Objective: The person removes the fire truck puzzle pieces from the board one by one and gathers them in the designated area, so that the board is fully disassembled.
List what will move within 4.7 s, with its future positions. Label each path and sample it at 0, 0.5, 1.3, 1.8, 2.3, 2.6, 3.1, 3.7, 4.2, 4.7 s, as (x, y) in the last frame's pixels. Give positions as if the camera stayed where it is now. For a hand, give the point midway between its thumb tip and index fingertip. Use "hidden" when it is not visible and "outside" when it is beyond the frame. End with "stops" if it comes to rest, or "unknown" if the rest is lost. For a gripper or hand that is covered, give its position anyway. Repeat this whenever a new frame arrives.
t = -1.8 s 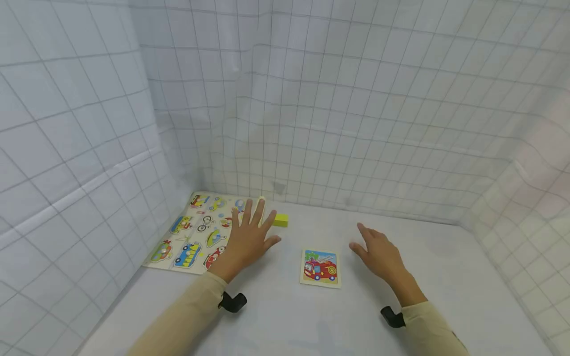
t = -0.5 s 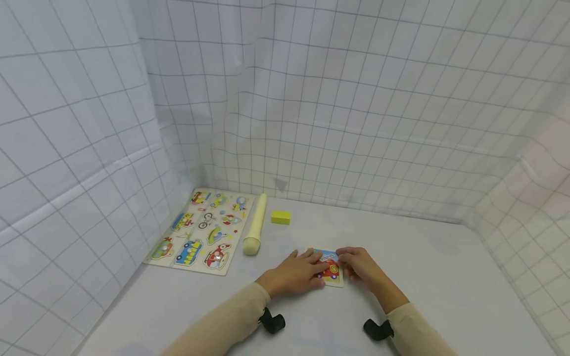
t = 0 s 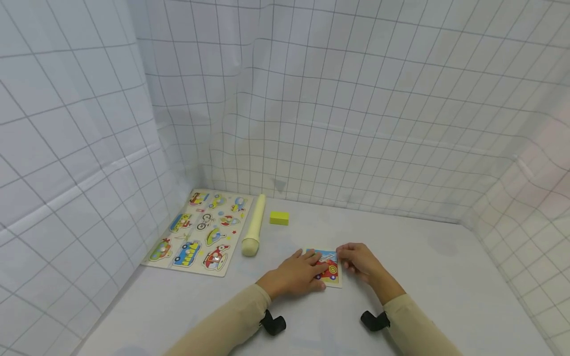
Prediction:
blue and red corner puzzle piece: (332, 257) (332, 257) (332, 255) (343, 250) (367, 254) (379, 254) (391, 258) stops
right hand: (327, 253) (327, 252) (325, 251) (338, 247) (362, 251) (372, 251) (385, 254) (378, 251) (323, 253) (320, 253)

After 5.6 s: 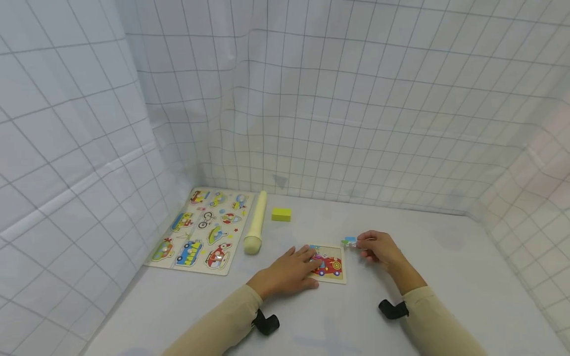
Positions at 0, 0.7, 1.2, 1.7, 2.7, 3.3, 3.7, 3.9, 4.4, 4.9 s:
blue and green edge puzzle piece: (349, 242) (378, 246) stops
green tree corner puzzle piece: (315, 249) (315, 249) (315, 249) (315, 249) (315, 249) (315, 249) (315, 249) (314, 249) (313, 248) (324, 240)
right hand: (347, 241) (376, 247) (374, 243) (342, 239) (313, 248) (308, 251) (307, 252) (307, 251) (307, 250) (321, 240)

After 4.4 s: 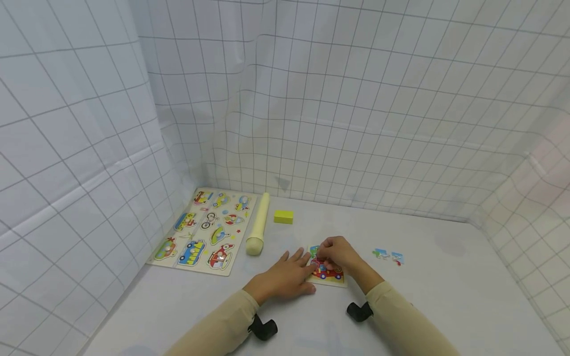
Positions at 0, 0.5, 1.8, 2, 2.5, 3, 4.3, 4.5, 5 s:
green tree corner puzzle piece: (315, 251) (326, 243) (359, 248) stops
red puzzle piece with yellow hose: (338, 269) (338, 269) (338, 269) (338, 269) (338, 269) (337, 268) (359, 262) (375, 262) (403, 271)
right hand: (309, 253) (323, 243) (351, 250) (338, 256) (330, 261) (330, 261) (354, 256) (369, 258) (397, 266)

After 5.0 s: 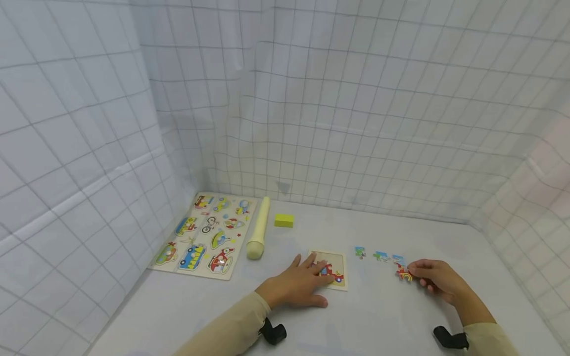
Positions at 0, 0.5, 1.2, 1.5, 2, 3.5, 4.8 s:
red center puzzle piece: (328, 269) (328, 269) (328, 269) (328, 269) (328, 269) (331, 267) (385, 271)
right hand: (397, 269) (393, 269) (381, 255) (354, 258) (324, 263) (327, 260) (378, 265)

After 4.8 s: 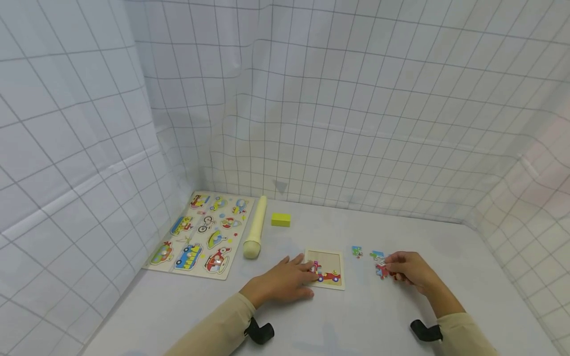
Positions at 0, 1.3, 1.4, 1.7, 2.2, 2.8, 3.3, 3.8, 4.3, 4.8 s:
pink and red windshield puzzle piece: (315, 266) (315, 266) (315, 266) (315, 266) (315, 266) (315, 266) (314, 266) (315, 263) (336, 260) (364, 260)
right hand: (374, 264) (351, 258) (345, 258) (326, 260) (310, 265) (309, 266) (311, 267) (311, 263) (330, 256) (359, 257)

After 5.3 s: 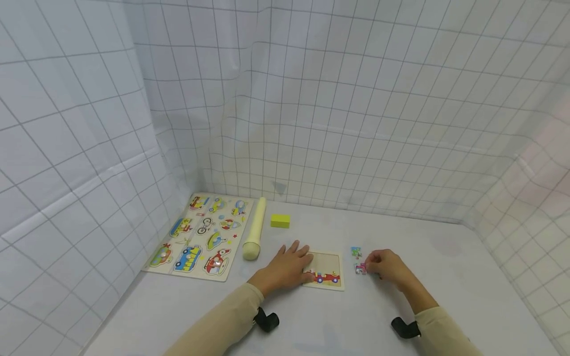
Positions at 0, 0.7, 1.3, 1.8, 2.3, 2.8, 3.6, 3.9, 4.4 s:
red and white bumper puzzle piece: (312, 278) (312, 278) (312, 278) (312, 277) (312, 272) (337, 267) (364, 285) stops
right hand: (357, 267) (338, 263) (307, 270) (301, 271) (304, 268) (328, 262) (354, 277) (353, 278) (331, 270)

